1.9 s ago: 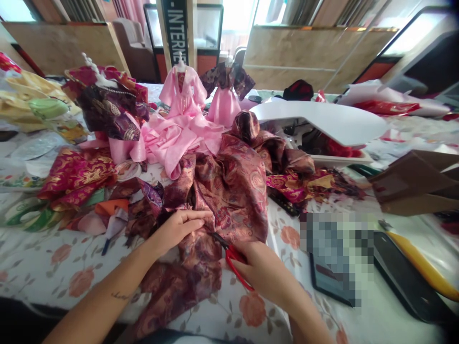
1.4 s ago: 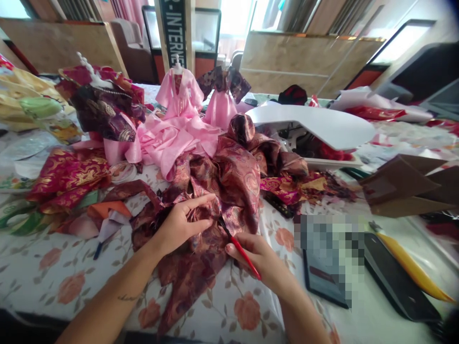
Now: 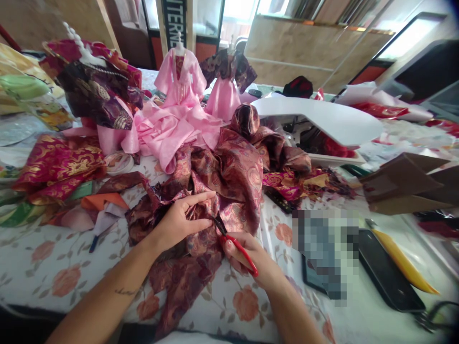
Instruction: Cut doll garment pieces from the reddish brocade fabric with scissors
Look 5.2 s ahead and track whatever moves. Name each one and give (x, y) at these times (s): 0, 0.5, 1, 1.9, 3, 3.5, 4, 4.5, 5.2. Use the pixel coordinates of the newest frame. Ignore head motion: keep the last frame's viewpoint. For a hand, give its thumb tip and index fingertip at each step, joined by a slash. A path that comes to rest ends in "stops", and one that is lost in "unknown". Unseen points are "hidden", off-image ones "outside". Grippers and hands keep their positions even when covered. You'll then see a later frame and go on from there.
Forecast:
red-handled scissors: (231, 240) (230, 242) (226, 242) (223, 245) (220, 247) (218, 248) (218, 245) (218, 247) (216, 249)
left hand: (213, 222)/(216, 193) (216, 219)/(215, 192) (215, 213)/(214, 193) (213, 214)/(213, 193) (210, 210)/(209, 193) (208, 214)/(207, 194) (209, 215)/(208, 194) (209, 216)/(208, 194) (209, 219)/(205, 196)
right hand: (225, 240)/(235, 258) (224, 239)/(230, 260) (220, 239)/(224, 260) (217, 237)/(220, 261) (212, 239)/(210, 261) (211, 239)/(207, 259) (213, 237)/(209, 257) (213, 238)/(209, 259) (212, 239)/(205, 259)

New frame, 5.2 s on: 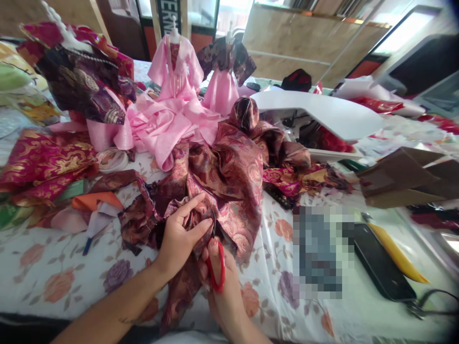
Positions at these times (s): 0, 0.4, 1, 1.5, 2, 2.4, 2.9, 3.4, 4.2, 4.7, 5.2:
red-handled scissors: (216, 248) (216, 246) (215, 245) (215, 245) (212, 246) (212, 250) (212, 251) (212, 248) (210, 245) (210, 244) (210, 240)
left hand: (209, 218)/(204, 194) (209, 218)/(204, 194) (211, 218)/(203, 194) (212, 219)/(204, 194) (201, 208)/(200, 202) (203, 209)/(202, 193) (202, 209)/(199, 192) stops
right hand: (212, 239)/(205, 258) (212, 234)/(205, 255) (211, 233)/(203, 254) (212, 233)/(206, 255) (206, 238)/(205, 260) (206, 240)/(203, 263) (205, 241)/(202, 262) (207, 237)/(200, 257) (204, 233)/(199, 253) (206, 237)/(200, 259) (204, 228)/(197, 248)

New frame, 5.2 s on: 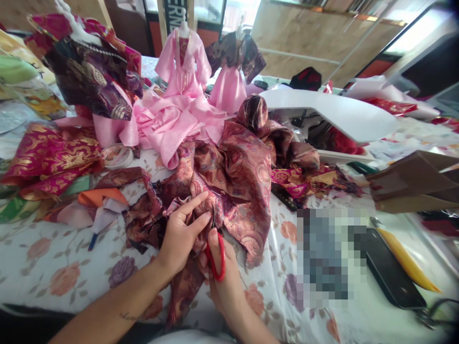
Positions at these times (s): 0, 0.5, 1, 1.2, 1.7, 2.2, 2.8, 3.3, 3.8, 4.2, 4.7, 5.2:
left hand: (209, 212)/(207, 192) (210, 212)/(208, 193) (210, 212)/(207, 194) (210, 212)/(208, 193) (211, 213)/(208, 194) (211, 213)/(210, 194) (203, 203)/(204, 191) (212, 215)/(208, 209) (208, 208)/(208, 201) (199, 208)/(197, 193) (203, 206)/(201, 199) (203, 202)/(200, 191)
right hand: (211, 228)/(202, 248) (212, 230)/(204, 249) (211, 225)/(204, 247) (212, 225)/(205, 248) (213, 225)/(207, 249) (213, 222)/(210, 245) (214, 223)/(213, 245) (217, 230)/(206, 249) (217, 229)/(208, 250) (211, 228)/(205, 252) (207, 230)/(200, 252) (206, 231)/(200, 252)

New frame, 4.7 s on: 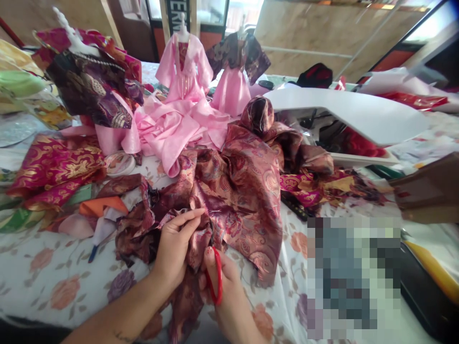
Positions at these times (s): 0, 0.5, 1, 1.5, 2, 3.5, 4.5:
left hand: (204, 217)/(202, 209) (204, 214)/(201, 200) (207, 220)/(199, 201) (208, 221)/(202, 203) (207, 220)/(199, 203) (204, 221)/(194, 201) (203, 220)/(194, 201)

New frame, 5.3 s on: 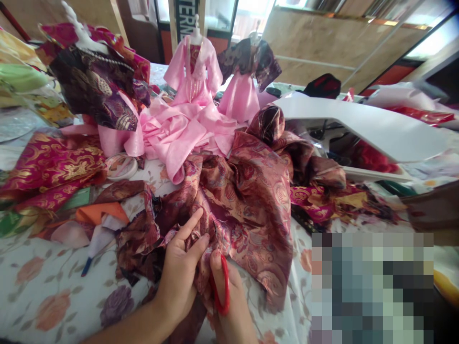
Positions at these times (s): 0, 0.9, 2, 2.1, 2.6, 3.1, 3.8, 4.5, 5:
red-handled scissors: (220, 266) (221, 263) (222, 253) (222, 253) (225, 253) (227, 251) (231, 245) (236, 247) (234, 242)
right hand: (213, 250)/(203, 278) (214, 250)/(202, 276) (211, 240)/(211, 270) (211, 241)/(212, 272) (214, 240)/(213, 270) (219, 238)/(226, 269) (222, 232)/(235, 264) (226, 233)/(230, 262) (225, 228)/(231, 256)

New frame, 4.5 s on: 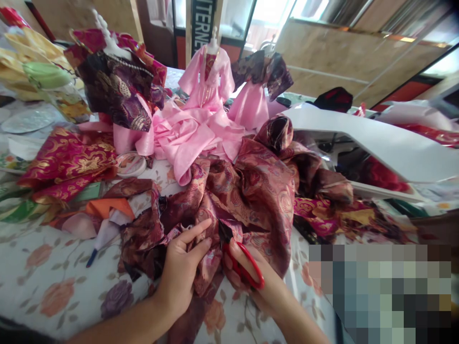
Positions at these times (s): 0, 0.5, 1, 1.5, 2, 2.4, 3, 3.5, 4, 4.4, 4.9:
red-handled scissors: (238, 253) (237, 248) (236, 246) (239, 251) (269, 311) (255, 286) (283, 304) (231, 222) (300, 224) (265, 236) (263, 264)
reddish brocade fabric: (232, 213) (232, 212) (231, 210) (232, 210) (239, 225) (240, 219) (241, 220) (252, 250) (244, 240) (236, 238) (236, 239)
left hand: (214, 238)/(208, 220) (214, 237)/(207, 218) (213, 237)/(206, 217) (215, 239)/(208, 218) (224, 272)/(231, 246) (204, 256)/(212, 229) (213, 239)/(215, 224) (222, 327)/(235, 317) (211, 254)/(219, 242) (208, 253)/(213, 236) (206, 256)/(215, 240)
right hand: (229, 238)/(231, 267) (229, 232)/(232, 261) (228, 232)/(232, 260) (232, 236)/(239, 263) (261, 309)/(264, 324) (243, 273)/(247, 295) (272, 315)/(274, 305) (229, 226)/(238, 228) (297, 224)/(306, 235) (258, 228)/(266, 234) (265, 269)/(268, 272)

